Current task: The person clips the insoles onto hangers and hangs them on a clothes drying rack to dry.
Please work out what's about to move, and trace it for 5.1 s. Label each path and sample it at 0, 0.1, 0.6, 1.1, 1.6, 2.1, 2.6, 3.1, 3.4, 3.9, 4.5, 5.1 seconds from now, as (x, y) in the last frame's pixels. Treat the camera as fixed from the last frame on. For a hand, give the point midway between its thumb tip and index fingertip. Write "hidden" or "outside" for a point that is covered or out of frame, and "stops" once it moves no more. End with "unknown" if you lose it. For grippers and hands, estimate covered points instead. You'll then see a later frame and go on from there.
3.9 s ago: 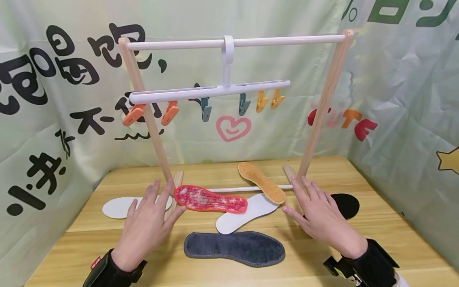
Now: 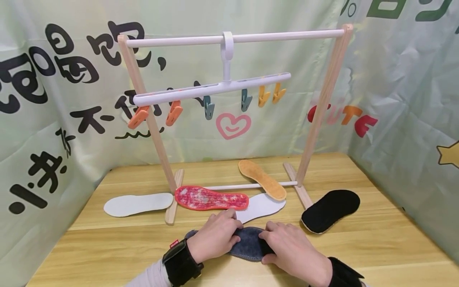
dark gray plush insole: (237, 245) (237, 245) (237, 244) (235, 244) (233, 245) (230, 245) (228, 244) (227, 242) (227, 239) (227, 237) (226, 233) (223, 231)
left hand: (245, 239) (245, 238) (243, 238) (240, 238) (239, 237) (238, 234) (236, 230) (234, 227) (233, 225) (233, 222) (232, 217) (227, 217)
right hand: (266, 254) (266, 254) (265, 253) (264, 251) (268, 244) (269, 241) (268, 238) (268, 236) (268, 234) (266, 230) (262, 222) (257, 218)

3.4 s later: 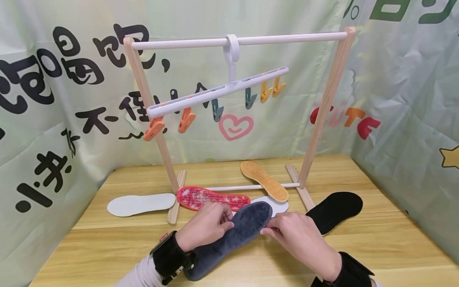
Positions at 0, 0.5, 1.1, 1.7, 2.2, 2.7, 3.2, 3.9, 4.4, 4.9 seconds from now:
dark gray plush insole: (229, 240) (229, 238) (228, 234) (226, 232) (224, 230) (222, 230) (219, 229) (216, 226) (210, 224) (203, 219)
left hand: (235, 226) (235, 223) (234, 218) (229, 217) (225, 218) (219, 220) (214, 221) (213, 211) (206, 210) (200, 207)
right hand: (270, 235) (268, 231) (264, 223) (259, 219) (254, 214) (249, 211) (242, 207) (236, 202) (231, 200) (224, 197)

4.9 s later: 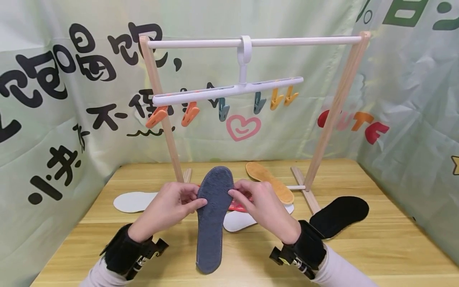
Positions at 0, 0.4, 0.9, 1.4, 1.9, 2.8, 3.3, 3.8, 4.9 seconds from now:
dark gray plush insole: (212, 218) (208, 214) (204, 211) (193, 209) (186, 207) (175, 202) (171, 198) (167, 194) (157, 189)
left hand: (209, 206) (201, 205) (198, 202) (189, 198) (181, 197) (170, 191) (166, 187) (161, 182) (150, 177)
right hand: (233, 197) (229, 193) (225, 192) (216, 191) (211, 186) (200, 174) (194, 170) (188, 166) (176, 152)

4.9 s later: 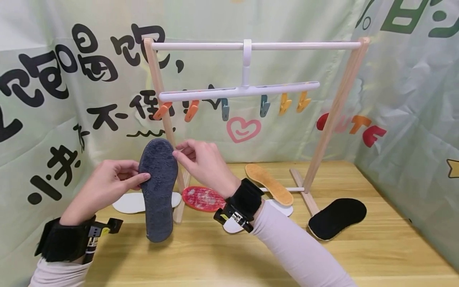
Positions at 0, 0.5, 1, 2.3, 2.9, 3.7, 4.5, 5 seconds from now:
right hand: (177, 153) (173, 137) (169, 127) (166, 113) (166, 109) (164, 109) (165, 112) (165, 114)

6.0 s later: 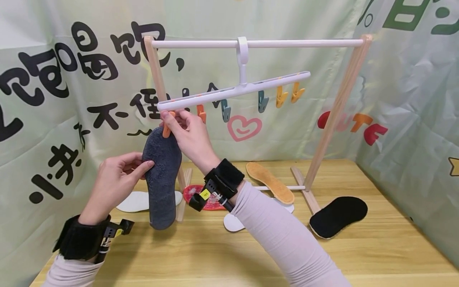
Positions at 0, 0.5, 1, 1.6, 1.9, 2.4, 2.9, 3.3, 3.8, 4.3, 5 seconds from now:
dark gray plush insole: (162, 178) (162, 177) (163, 175) (167, 172) (168, 171) (171, 171) (178, 173) (178, 174) stops
left hand: (156, 162) (156, 162) (157, 163) (160, 164) (161, 164) (160, 164) (162, 164) (163, 167) (172, 172) (198, 184) (220, 197)
right hand: (165, 114) (165, 115) (165, 118) (171, 119) (174, 122) (178, 130) (184, 134) (190, 138) (198, 145) (205, 155) (215, 166)

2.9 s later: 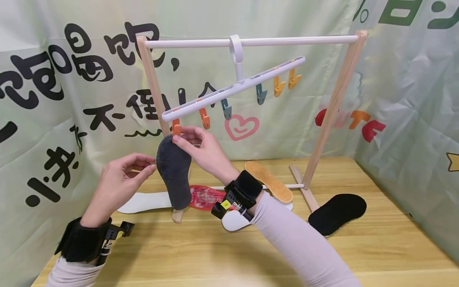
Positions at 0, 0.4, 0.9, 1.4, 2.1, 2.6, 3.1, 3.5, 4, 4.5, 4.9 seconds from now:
left hand: (159, 164) (159, 168) (168, 173) (194, 184) (217, 197) (220, 202) (217, 206) (217, 214) (213, 220) (210, 223) (210, 223)
right hand: (179, 135) (186, 139) (194, 145) (202, 155) (212, 166) (215, 173) (215, 178) (215, 183) (212, 187) (210, 191) (213, 195)

